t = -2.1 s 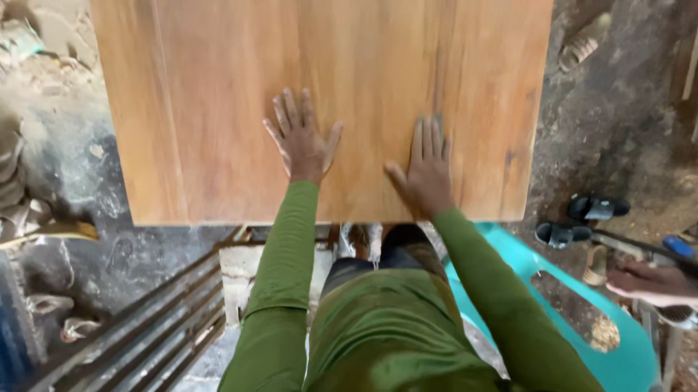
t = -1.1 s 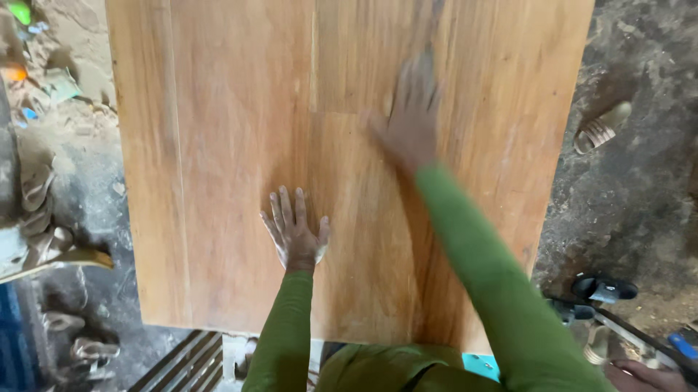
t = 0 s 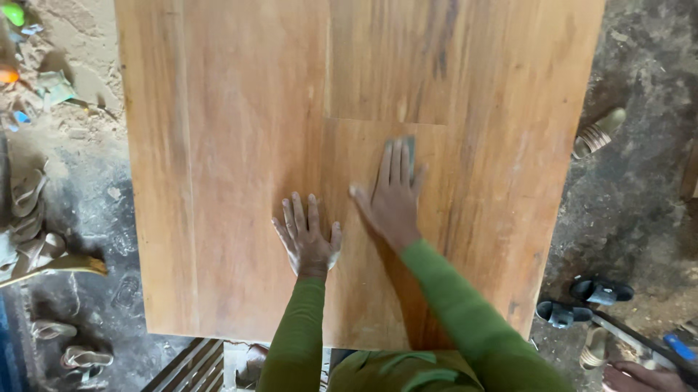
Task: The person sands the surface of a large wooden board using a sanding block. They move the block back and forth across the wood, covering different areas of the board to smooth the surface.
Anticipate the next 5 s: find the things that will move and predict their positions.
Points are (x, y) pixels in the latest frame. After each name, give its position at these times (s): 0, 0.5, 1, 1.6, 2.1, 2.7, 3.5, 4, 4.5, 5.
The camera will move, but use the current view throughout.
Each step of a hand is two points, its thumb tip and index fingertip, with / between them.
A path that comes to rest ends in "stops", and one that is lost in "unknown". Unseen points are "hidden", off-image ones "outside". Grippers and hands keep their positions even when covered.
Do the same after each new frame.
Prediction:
small gray-green sanding block: (400, 158) (376, 169) (374, 163) (342, 177) (346, 243) (349, 267) (333, 174) (327, 277) (327, 303) (299, 231)
left hand: (335, 223)/(309, 196) (340, 222)/(313, 194) (408, 191)/(377, 157) (375, 212)/(349, 169) (381, 270)/(357, 226) (380, 285)/(359, 245) (368, 204)/(344, 166) (361, 293)/(336, 258) (362, 309)/(331, 280) (344, 248)/(304, 221)
right hand: (350, 182)/(391, 142) (393, 162)/(426, 132) (421, 142)/(459, 113) stops

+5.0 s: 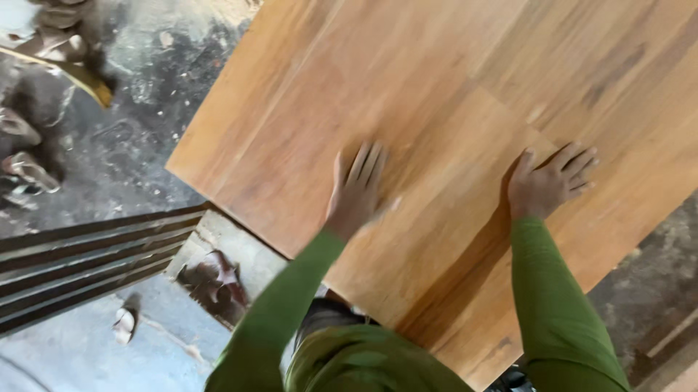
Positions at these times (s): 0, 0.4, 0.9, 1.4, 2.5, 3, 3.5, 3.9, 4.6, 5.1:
small gray-green sanding block: (368, 162) (361, 145) (336, 183) (313, 237) (346, 122) (376, 59) (375, 53) (365, 57) (373, 58) (320, 137)
left hand: (398, 201)/(382, 154) (392, 188)/(376, 139) (366, 217)/(353, 170) (346, 254)/(334, 213) (369, 169)/(360, 116) (397, 116)/(388, 56) (397, 110)/(385, 49) (396, 105)/(379, 46) (391, 115)/(382, 62) (339, 174)/(332, 131)
right hand: (529, 152)/(578, 144) (529, 151)/(578, 144) (530, 152)/(578, 144) (532, 149)/(581, 142) (434, 89)/(480, 73) stops

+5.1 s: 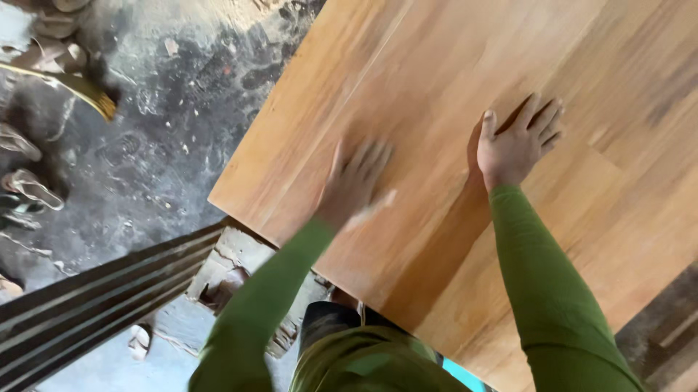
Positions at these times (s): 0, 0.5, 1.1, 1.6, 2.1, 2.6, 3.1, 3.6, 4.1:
small gray-green sanding block: (370, 159) (316, 183) (378, 117) (367, 186) (371, 216) (393, 187) (410, 221) (440, 203) (439, 256)
left hand: (390, 196)/(383, 153) (344, 216)/(336, 172) (400, 161)/(393, 112) (390, 222)/(384, 173) (403, 243)/(395, 194) (417, 228)/(409, 181) (431, 256)/(424, 215) (450, 265)/(442, 224) (454, 301)/(452, 261)
right hand: (489, 112)/(540, 96) (491, 110)/(542, 93) (490, 113)/(541, 96) (487, 111)/(537, 94) (492, 113)/(544, 96) (490, 111)/(542, 93) (509, 188)/(547, 169) (534, 262)/(575, 247) (531, 268)/(572, 253)

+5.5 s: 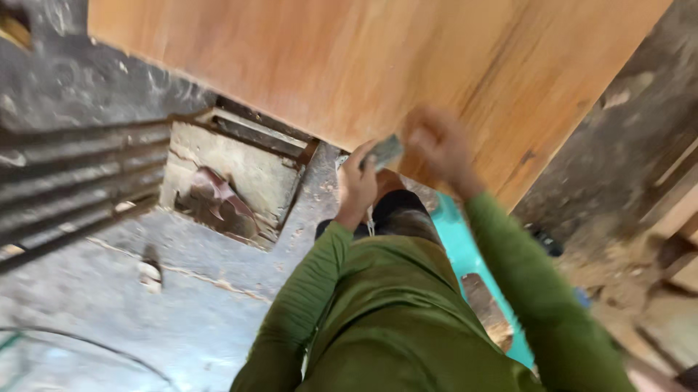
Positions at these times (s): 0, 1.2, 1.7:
small gray-green sanding block: (383, 152) (402, 137) (405, 133)
left hand: (374, 158)/(378, 142) (373, 146)/(356, 137) (376, 148)/(358, 140)
right hand: (420, 137)/(423, 121) (390, 154)/(388, 131) (389, 153)/(390, 126)

